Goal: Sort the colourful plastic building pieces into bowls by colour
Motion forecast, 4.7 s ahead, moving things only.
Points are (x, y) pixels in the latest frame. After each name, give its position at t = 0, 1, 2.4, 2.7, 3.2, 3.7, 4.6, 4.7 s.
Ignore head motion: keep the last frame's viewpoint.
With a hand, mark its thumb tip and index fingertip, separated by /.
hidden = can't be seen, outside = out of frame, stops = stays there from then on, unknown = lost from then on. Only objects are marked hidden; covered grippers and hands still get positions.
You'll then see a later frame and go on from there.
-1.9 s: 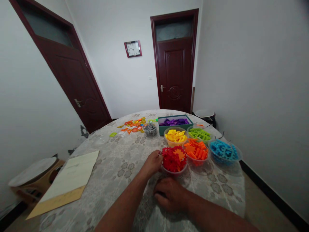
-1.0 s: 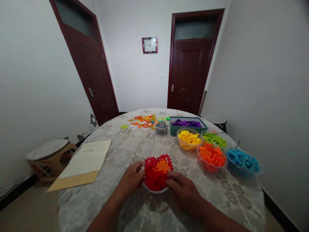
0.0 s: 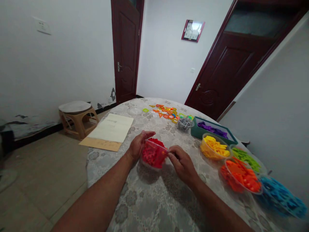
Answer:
clear plastic bowl: (154, 155) (176, 137) (185, 163) (185, 163) (184, 164) (189, 163) (187, 164) (187, 164)
bunch of red building pieces: (154, 153) (157, 153) (157, 136) (157, 136) (160, 141) stops
left hand: (144, 130)/(153, 134) (150, 136)/(152, 132) (171, 141)/(165, 131) (168, 143)/(162, 133) (171, 168)/(170, 154) (176, 162)/(175, 151) (151, 135)/(148, 129) (151, 138)/(147, 132)
right hand: (169, 154)/(167, 155) (178, 143)/(180, 143) (206, 167)/(203, 163) (208, 167)/(203, 163) (206, 168)/(203, 164) (212, 166)/(208, 162) (207, 167)/(204, 163) (208, 167)/(204, 163)

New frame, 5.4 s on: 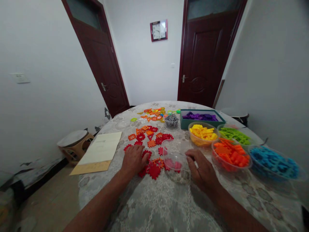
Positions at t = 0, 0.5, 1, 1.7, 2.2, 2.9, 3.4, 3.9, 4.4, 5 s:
clear plastic bowl: (177, 159) (187, 155) (189, 154) (196, 159) (217, 191) stops
clear plastic bowl: (231, 157) (231, 157) (231, 157) (231, 157) (231, 157) (230, 155) (228, 155) (228, 151) (227, 148) (145, 149)
bunch of orange building pieces: (231, 154) (231, 154) (231, 154) (231, 154) (231, 154) (230, 151) (229, 152) (228, 149) (226, 145) (142, 149)
left hand: (148, 154)/(146, 148) (169, 151)/(167, 145) (173, 145)/(172, 138) (170, 165)/(172, 158) (175, 173)/(178, 163) (176, 175)/(178, 160) (166, 172)/(167, 159) (158, 163)/(160, 154) (157, 161)/(155, 151) (132, 144)/(138, 142)
right hand: (190, 159)/(186, 156) (196, 155)/(192, 153) (198, 154)/(195, 153) (203, 165)/(202, 166) (228, 205)/(222, 199) (244, 170)/(240, 169) (235, 168)/(232, 169) unknown

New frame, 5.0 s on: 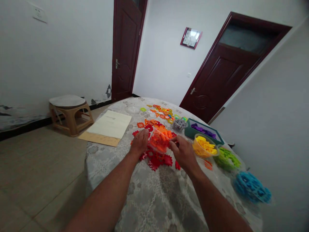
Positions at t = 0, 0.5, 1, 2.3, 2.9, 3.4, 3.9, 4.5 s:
clear plastic bowl: (161, 140) (155, 131) (220, 126) (232, 184) stops
bunch of orange building pieces: (161, 139) (155, 134) (158, 133) (161, 132) (161, 132) (161, 132) (159, 136) (155, 136)
orange square frame piece: (208, 165) (208, 165) (208, 165) (208, 165) (202, 160) (196, 155) (178, 149) (178, 149)
left hand: (146, 131)/(150, 132) (143, 129)/(147, 129) (152, 134)/(152, 129) (182, 145)/(187, 146) unknown
right hand: (171, 142)/(171, 144) (161, 137)/(163, 137) (234, 140)/(234, 140) (247, 205)/(252, 196) unknown

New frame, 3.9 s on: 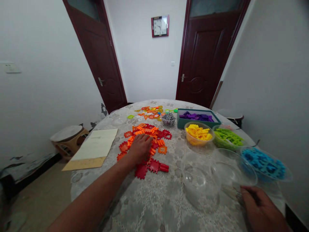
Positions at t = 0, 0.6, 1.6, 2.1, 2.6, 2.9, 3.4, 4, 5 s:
bunch of orange building pieces: (144, 141) (141, 142) (142, 143) (142, 144) (142, 143) (143, 142) (142, 141) (138, 144) (138, 144)
left hand: (151, 145)/(153, 141) (145, 153)/(145, 145) (163, 149)/(161, 146) (162, 136)/(160, 130) (159, 148)/(158, 143) (159, 165)/(160, 153) (162, 171)/(167, 159) (171, 152)/(174, 147) (187, 141)/(184, 143)
right hand: (243, 190)/(242, 191) (242, 189)/(241, 189) (241, 189)/(241, 190) (240, 189)/(239, 189) (241, 190)/(238, 189) (240, 189)/(238, 188) (240, 188)/(236, 186) (237, 187)/(231, 185) (235, 188)/(230, 186)

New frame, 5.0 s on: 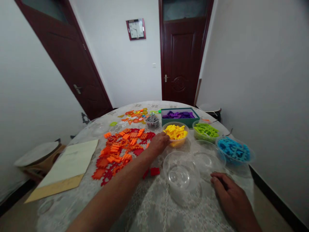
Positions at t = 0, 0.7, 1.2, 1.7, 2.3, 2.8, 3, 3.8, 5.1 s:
clear plastic bowl: (175, 135) (138, 143) (130, 140) (122, 137) (171, 128) (176, 136) stops
bunch of yellow building pieces: (175, 133) (138, 145) (132, 146) (127, 147) (127, 147) (126, 145) (124, 143) (126, 147) (131, 152)
left hand: (170, 141)/(168, 144) (131, 151)/(134, 154) unknown

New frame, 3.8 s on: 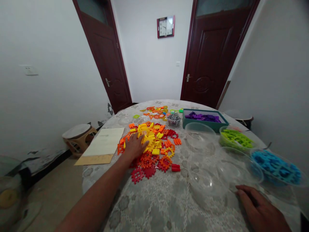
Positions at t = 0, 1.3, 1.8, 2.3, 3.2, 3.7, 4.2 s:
small clear plastic bowl: (174, 120) (174, 120) (175, 119) (174, 122) (145, 129) (166, 114) (174, 120)
bunch of yellow building pieces: (149, 138) (155, 143) stops
bunch of grey building pieces: (174, 119) (174, 119) (175, 118) (175, 120) (145, 137) (155, 131) (155, 131)
left hand: (147, 142)/(144, 136) (162, 130)/(164, 127) (171, 123)/(172, 122) (172, 126)/(171, 127) (136, 137)/(137, 138) (160, 116)/(160, 120) (170, 124)/(172, 118)

